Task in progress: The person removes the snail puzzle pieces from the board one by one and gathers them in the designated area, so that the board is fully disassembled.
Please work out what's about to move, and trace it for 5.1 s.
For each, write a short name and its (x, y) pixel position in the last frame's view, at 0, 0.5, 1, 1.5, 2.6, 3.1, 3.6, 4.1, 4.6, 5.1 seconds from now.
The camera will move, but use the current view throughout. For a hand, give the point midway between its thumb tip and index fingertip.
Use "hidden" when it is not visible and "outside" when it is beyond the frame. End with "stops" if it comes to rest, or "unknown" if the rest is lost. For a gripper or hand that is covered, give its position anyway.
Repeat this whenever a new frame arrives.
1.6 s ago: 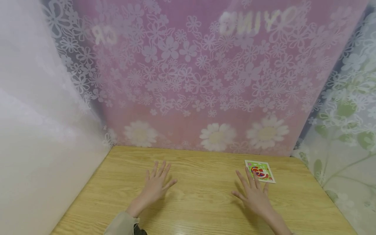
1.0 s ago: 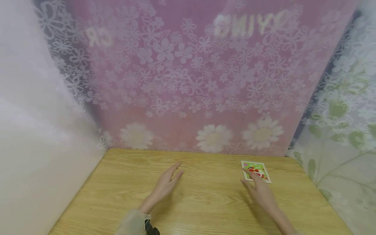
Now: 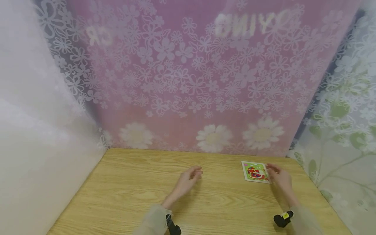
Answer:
square snail puzzle board: (256, 172) (255, 172) (255, 172) (253, 173) (242, 175) (241, 175) (239, 176) (236, 177) (232, 179) (228, 179)
left hand: (205, 170) (209, 168) (217, 165) (224, 168) (231, 173) (231, 174) (230, 174) (226, 176) (222, 177) (219, 178)
right hand: (272, 166) (272, 166) (270, 166) (268, 167) (259, 170) (258, 173) (256, 173) (253, 174) (248, 176) (245, 177)

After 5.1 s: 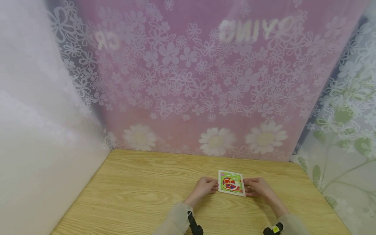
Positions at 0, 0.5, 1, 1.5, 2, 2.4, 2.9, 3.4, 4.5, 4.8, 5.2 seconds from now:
square snail puzzle board: (231, 183) (229, 184) (227, 184) (224, 185) (221, 187) (219, 188) (216, 190) (212, 192) (209, 199) stops
left hand: (221, 181) (219, 182) (216, 182) (214, 184) (211, 185) (209, 188) (206, 189) (201, 191) (198, 198) stops
right hand: (248, 181) (246, 181) (243, 181) (241, 182) (237, 184) (236, 185) (232, 187) (228, 189) (226, 196) stops

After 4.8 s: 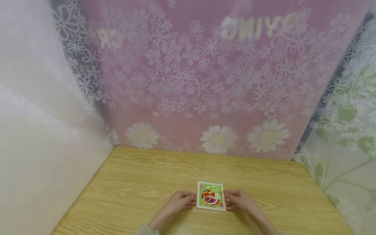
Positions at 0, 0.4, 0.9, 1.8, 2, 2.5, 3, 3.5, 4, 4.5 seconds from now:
left hand: (199, 196) (198, 197) (196, 196) (195, 175) (196, 174) (201, 178) (205, 181) (206, 183) stops
right hand: (228, 194) (227, 195) (229, 191) (213, 201) stops

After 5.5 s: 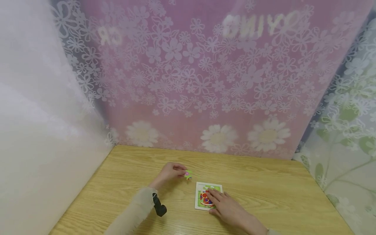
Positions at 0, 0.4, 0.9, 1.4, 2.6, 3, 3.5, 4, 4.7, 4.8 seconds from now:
green puzzle piece with pink spot: (187, 175) (178, 173) (163, 169) (154, 165) (151, 164) stops
left hand: (191, 171) (180, 168) (166, 165) (158, 161) (155, 162) (153, 157) (169, 161) (186, 173) (199, 177) (200, 176)

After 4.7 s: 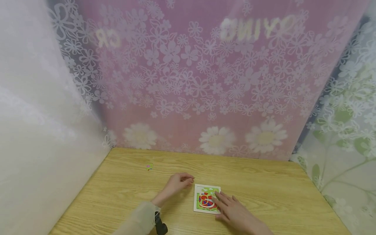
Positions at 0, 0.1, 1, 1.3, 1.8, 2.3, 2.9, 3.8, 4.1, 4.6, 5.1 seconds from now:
green puzzle piece with white spots: (208, 190) (208, 190) (208, 190) (208, 190) (208, 190) (208, 190) (208, 189) (206, 184) (203, 183) (195, 176) (184, 171)
left hand: (197, 179) (198, 178) (207, 184) (208, 185) (208, 185) (209, 185) (210, 187) (208, 181) (205, 179) (196, 173) (185, 168)

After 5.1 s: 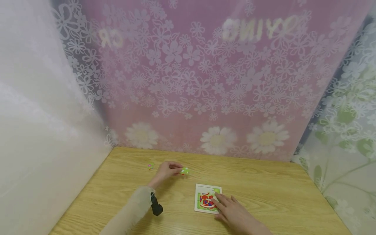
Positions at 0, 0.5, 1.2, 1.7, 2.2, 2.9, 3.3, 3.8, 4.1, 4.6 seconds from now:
green puzzle piece with white spots: (185, 171) (174, 167) (166, 166) stops
left hand: (186, 168) (176, 164) (167, 162) (169, 164) (169, 165) (173, 158) (180, 161) (192, 169) (198, 173) (209, 179)

